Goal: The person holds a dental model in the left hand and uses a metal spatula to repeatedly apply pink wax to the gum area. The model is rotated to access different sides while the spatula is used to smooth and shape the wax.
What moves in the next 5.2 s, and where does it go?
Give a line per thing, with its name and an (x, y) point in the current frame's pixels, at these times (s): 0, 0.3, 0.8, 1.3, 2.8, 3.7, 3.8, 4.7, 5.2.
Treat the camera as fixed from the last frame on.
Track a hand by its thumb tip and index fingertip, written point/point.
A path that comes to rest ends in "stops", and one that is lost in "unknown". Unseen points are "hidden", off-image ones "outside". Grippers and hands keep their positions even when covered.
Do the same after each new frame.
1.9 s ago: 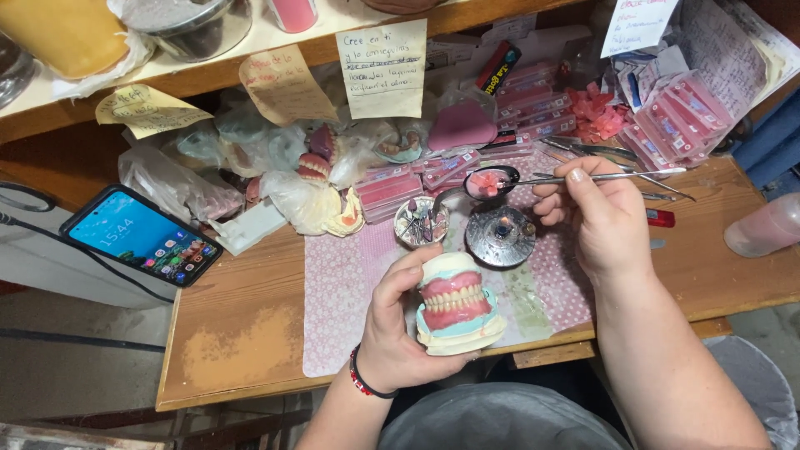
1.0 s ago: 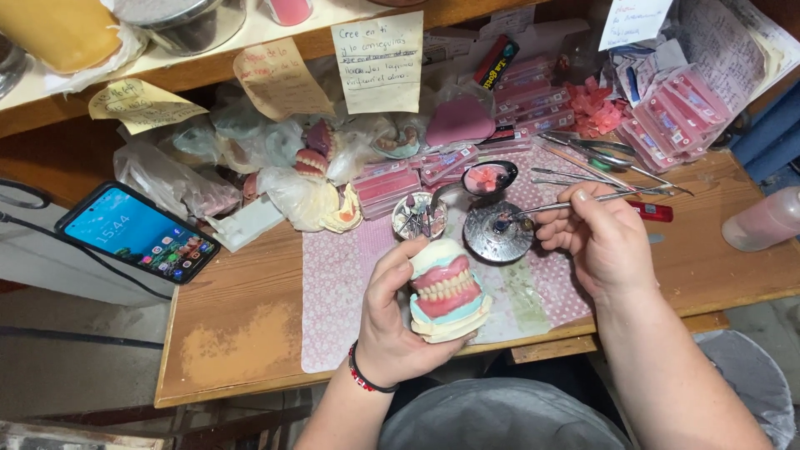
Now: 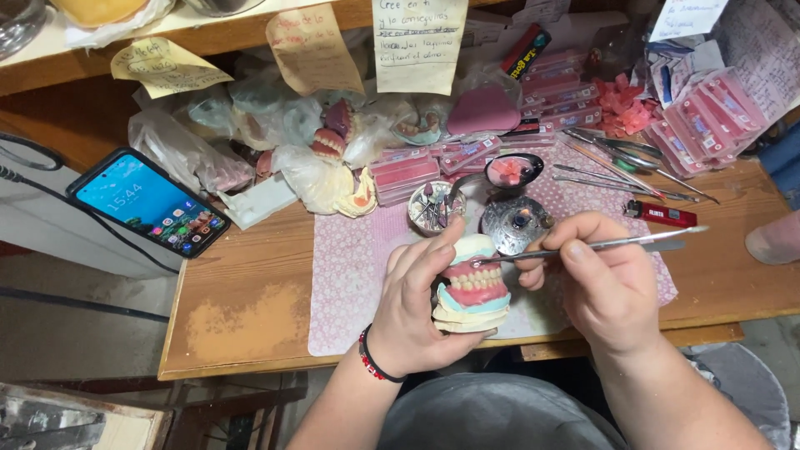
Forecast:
metal wax spatula: (590, 246) (597, 250) (592, 276) (583, 298) (591, 302) (546, 322) (554, 323) (624, 221) (616, 217)
left hand: (495, 321)/(452, 252) (502, 330)/(443, 253) (498, 333)/(443, 261) (501, 337)/(446, 259) (501, 324)/(449, 263) (498, 324)/(451, 263) (504, 329)/(451, 263) (494, 335)/(439, 261) (474, 326)/(432, 259)
right hand: (567, 245)/(551, 244) (577, 249)/(561, 247) (560, 277)/(545, 269) (546, 295)/(531, 284) (550, 294)/(534, 286) (508, 317)/(496, 303) (511, 312)/(500, 299) (610, 209)/(586, 208) (595, 201)/(583, 207)

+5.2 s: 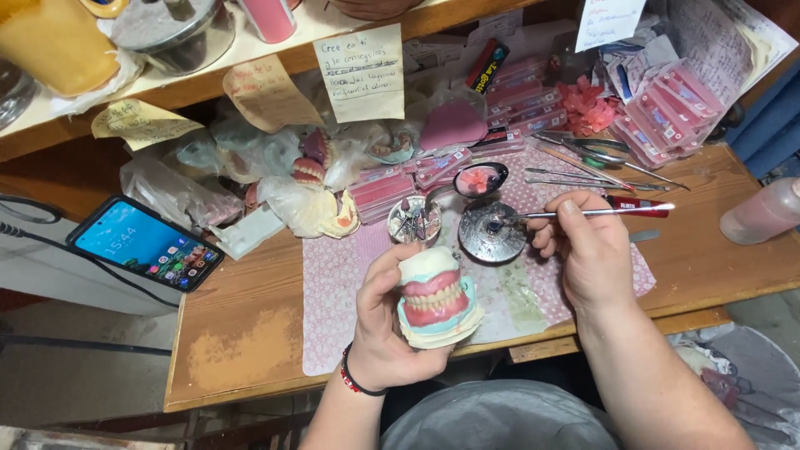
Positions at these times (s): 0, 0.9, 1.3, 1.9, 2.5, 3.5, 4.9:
metal wax spatula: (584, 214) (583, 215) (555, 265) (555, 264) (570, 229) (579, 173) (588, 209)
left hand: (452, 333)/(398, 273) (464, 341)/(415, 273) stops
right hand: (562, 201)/(553, 207) (564, 202)/(550, 208) (542, 263)/(526, 266) (540, 261)/(524, 265) (566, 216)/(549, 231) (555, 164)/(547, 169) (568, 197)/(555, 207)

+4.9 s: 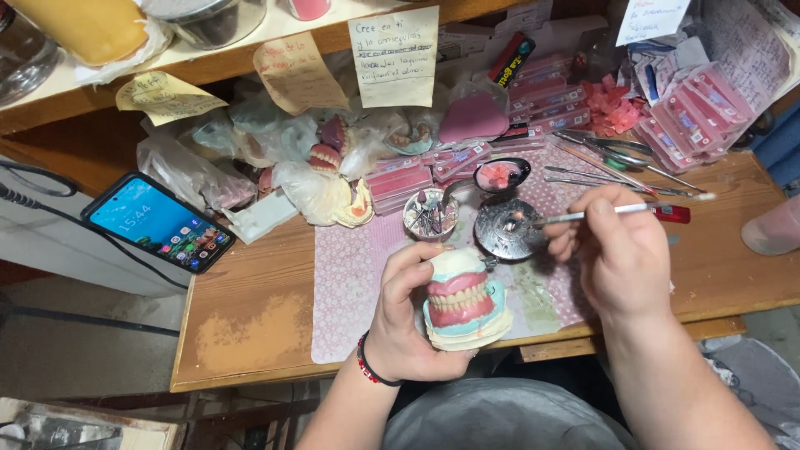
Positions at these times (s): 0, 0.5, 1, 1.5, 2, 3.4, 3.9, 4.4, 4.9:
metal wax spatula: (612, 211) (568, 261) (565, 252) (559, 248) (543, 245) (543, 245) (597, 213) stops
left hand: (475, 338)/(430, 268) (471, 343)/(425, 265) (464, 347)/(420, 267) (464, 348)/(419, 267) (464, 352)/(418, 267) (463, 352)/(416, 265) (462, 353)/(411, 267) (474, 330)/(417, 268) (468, 331)/(424, 273)
right hand: (592, 198)/(578, 208) (550, 260)/(534, 261) (555, 246)/(538, 251) (554, 243)/(537, 248) (543, 235)/(526, 242) (540, 236)/(528, 244) (588, 199)/(568, 208) (580, 200)/(568, 208) (579, 202)/(570, 208)

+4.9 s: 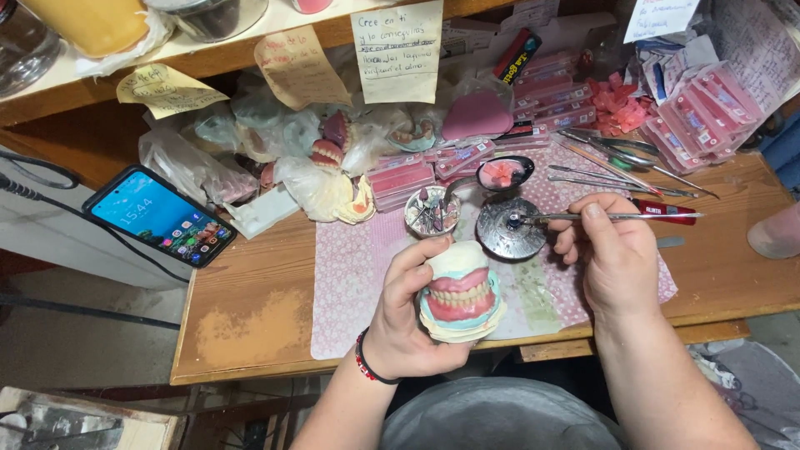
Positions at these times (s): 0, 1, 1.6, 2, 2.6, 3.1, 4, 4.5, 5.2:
metal wax spatula: (608, 216) (581, 270) (644, 214) (611, 174) (608, 173) (606, 174) (617, 204) (582, 265) (577, 262)
right hand: (587, 201)/(578, 208) (563, 270)/(545, 267) (629, 198)/(605, 205) (599, 159)/(589, 163) (587, 165)/(581, 165) (585, 163)/(577, 167) (594, 192)/(583, 201) (563, 262)/(545, 260) (560, 259)/(541, 259)

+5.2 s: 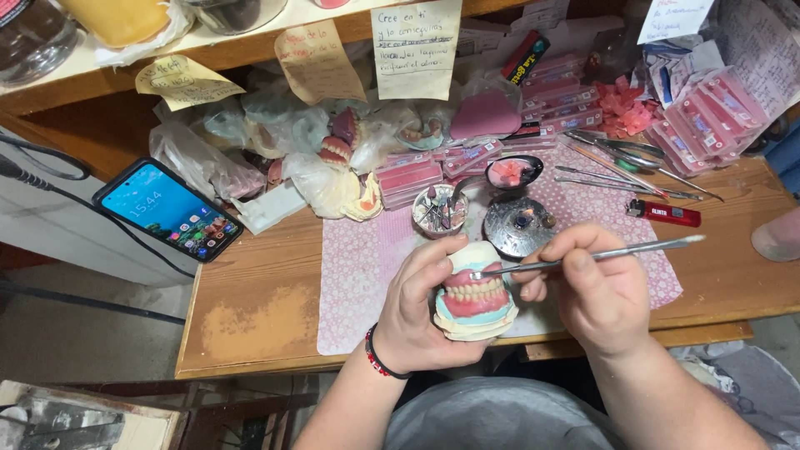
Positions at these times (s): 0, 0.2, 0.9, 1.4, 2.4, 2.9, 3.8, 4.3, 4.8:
dental model with pink wax gums: (475, 291) (474, 291) (473, 290) (471, 291) (471, 290) (477, 290) (481, 288) (475, 286) (463, 279)
metal wax spatula: (588, 257) (585, 275) (586, 292) (587, 296) (567, 340) (605, 313) (645, 283) (616, 198) (670, 204)
left hand: (494, 326)/(449, 265) (495, 325)/(449, 264) (495, 326)/(447, 265) (495, 324)/(447, 263) (491, 321)/(448, 265) (497, 325)/(447, 267) (494, 324)/(447, 263) (490, 320)/(442, 259) (487, 310)/(423, 255)
right hand: (571, 254)/(551, 255) (551, 275)/(535, 270) (549, 293)/(533, 283) (549, 294)/(531, 281) (522, 334)/(511, 309) (565, 307)/(547, 291) (604, 276)/(583, 264) (595, 187)/(587, 183) (652, 219)/(642, 173)

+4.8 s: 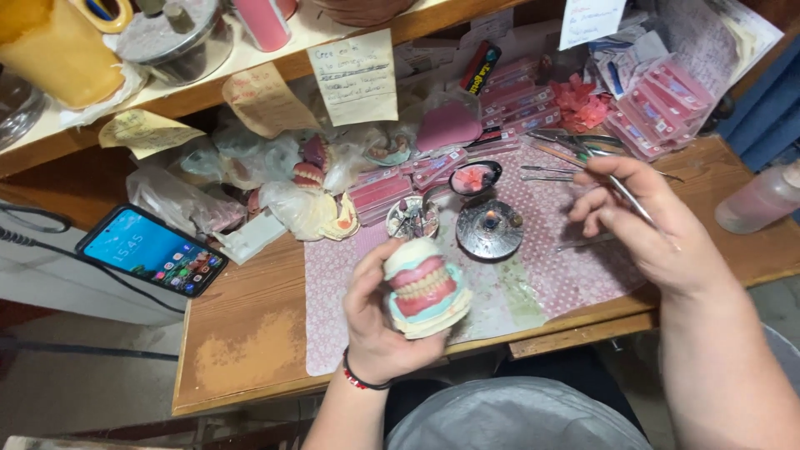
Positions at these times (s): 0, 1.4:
dental model with pink wax gums: (424, 289) (382, 319)
metal wax spatula: (624, 193) (578, 211)
left hand: (454, 316)/(378, 271) (407, 344)/(352, 290)
right hand: (605, 209)/(591, 167) (593, 185)/(580, 180)

